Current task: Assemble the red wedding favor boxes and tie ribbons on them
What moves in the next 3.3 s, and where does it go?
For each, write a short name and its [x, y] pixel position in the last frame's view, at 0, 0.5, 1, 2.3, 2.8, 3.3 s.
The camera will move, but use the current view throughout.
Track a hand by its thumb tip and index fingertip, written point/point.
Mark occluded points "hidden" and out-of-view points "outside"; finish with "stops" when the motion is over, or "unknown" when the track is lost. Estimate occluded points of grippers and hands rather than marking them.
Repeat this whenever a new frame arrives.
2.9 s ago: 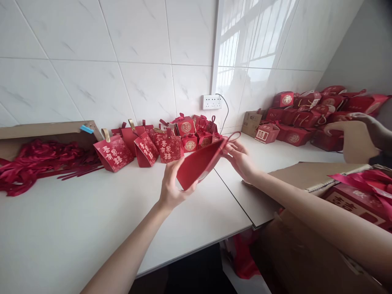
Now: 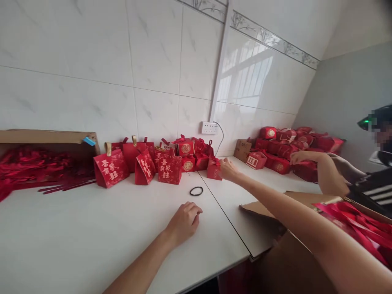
red favor box with bow and square label: [214, 169] [215, 171] [206, 209] [202, 222] [203, 224] [206, 222]
left hand: [195, 216]/[202, 216] [197, 220]/[204, 218] [194, 201]/[192, 193] [197, 204]/[200, 204] [198, 204]/[203, 207] [199, 207]/[205, 209]
right hand: [218, 173]/[218, 167] [214, 174]/[214, 160] [201, 200]/[210, 184] [210, 204]/[224, 209] [214, 218]/[229, 232] [218, 227]/[235, 248]

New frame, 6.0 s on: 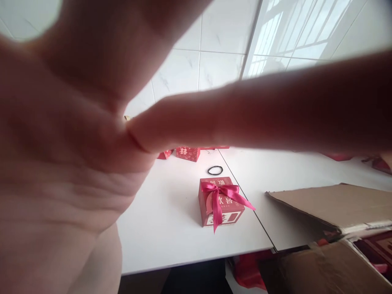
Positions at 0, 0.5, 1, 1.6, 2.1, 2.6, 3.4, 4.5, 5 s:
red favor box with bow and square label: [220, 203] [220, 203] [220, 203] [218, 203] [183, 183] [196, 187] stops

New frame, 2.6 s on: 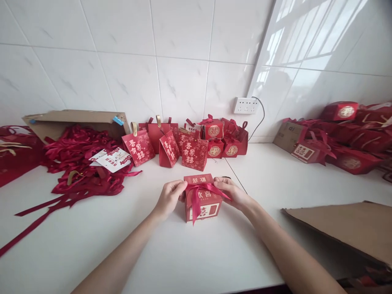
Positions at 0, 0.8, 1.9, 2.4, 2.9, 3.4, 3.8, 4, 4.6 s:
red favor box with bow and square label: [202, 198] [202, 198] [204, 198] [203, 196] [207, 180] [208, 179] [208, 179] [223, 186] [255, 230]
left hand: [187, 183]/[179, 196] [189, 185]/[187, 180] [192, 184]/[180, 197] [190, 186]/[188, 188] [202, 208]/[208, 217] [203, 209]/[205, 213] [172, 172]/[171, 178] [177, 175]/[175, 182] [213, 203]/[225, 199]
right hand: [213, 183]/[220, 190] [216, 190]/[230, 199] [215, 183]/[222, 194] [210, 214]/[210, 169] [213, 191]/[225, 170] [210, 195]/[225, 169] [225, 176]/[210, 180] [235, 180]/[212, 189] [269, 279]/[325, 252]

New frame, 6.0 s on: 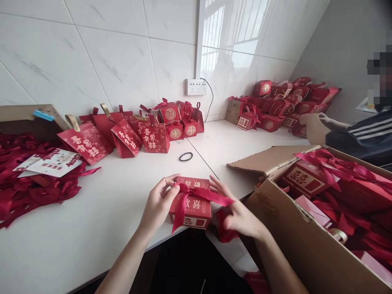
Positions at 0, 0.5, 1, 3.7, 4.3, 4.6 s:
red favor box with bow and square label: [192, 203] [198, 207] [204, 207] hidden hidden hidden
red triangular favor pouch with red loop: hidden hidden hidden [165, 190] [156, 172] [152, 177]
left hand: [179, 183]/[176, 191] [182, 189]/[178, 198] [191, 188]/[186, 193] unknown
right hand: [221, 218]/[208, 181] [215, 197]/[232, 214] [212, 244]/[216, 180] [157, 157]/[156, 154] [158, 159]/[156, 156] [155, 164]/[151, 162]

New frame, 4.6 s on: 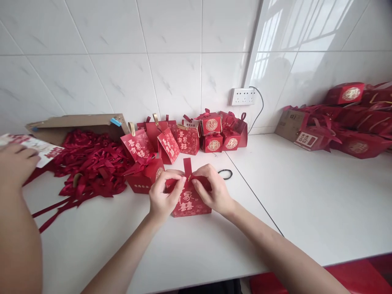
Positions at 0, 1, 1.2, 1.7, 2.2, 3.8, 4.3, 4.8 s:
red triangular favor pouch with red loop: [190, 196] [191, 197] [191, 197] [189, 200] [189, 202] [191, 197] [198, 198] [201, 197]
black hair tie: [225, 175] [216, 171] [210, 158] stops
left hand: [183, 179]/[181, 180] [181, 180]/[187, 179] [181, 180]/[187, 178] [182, 181]/[189, 175] [183, 181]/[189, 174] [186, 179]/[188, 168] unknown
right hand: [195, 181]/[192, 178] [218, 173]/[217, 174] [211, 165]/[211, 160] [202, 180]/[193, 174] [195, 180]/[191, 180] [198, 179]/[194, 179] [204, 179]/[205, 180] [215, 182]/[201, 174]

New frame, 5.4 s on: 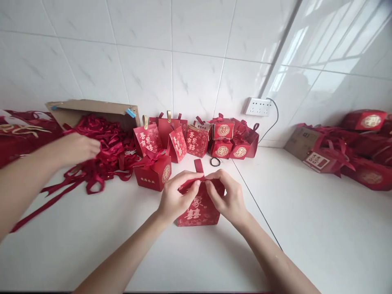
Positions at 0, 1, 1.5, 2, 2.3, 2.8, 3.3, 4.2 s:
red triangular favor pouch with red loop: [198, 203] [193, 205] [221, 165] [211, 161] [208, 159] [210, 157] stops
red favor box with bow and round gold emblem: [153, 172] [153, 172] [161, 172] [181, 189] [196, 202] [196, 192] [197, 189] [193, 192]
left hand: [198, 180]/[204, 176] [181, 178]/[182, 173] [150, 160]/[154, 161] unknown
right hand: [209, 182]/[205, 182] [206, 188]/[207, 171] [239, 162]/[236, 161] [216, 169]/[220, 161] [218, 168]/[217, 168] [208, 198]/[206, 167] [213, 169]/[212, 180] [206, 174]/[211, 183]

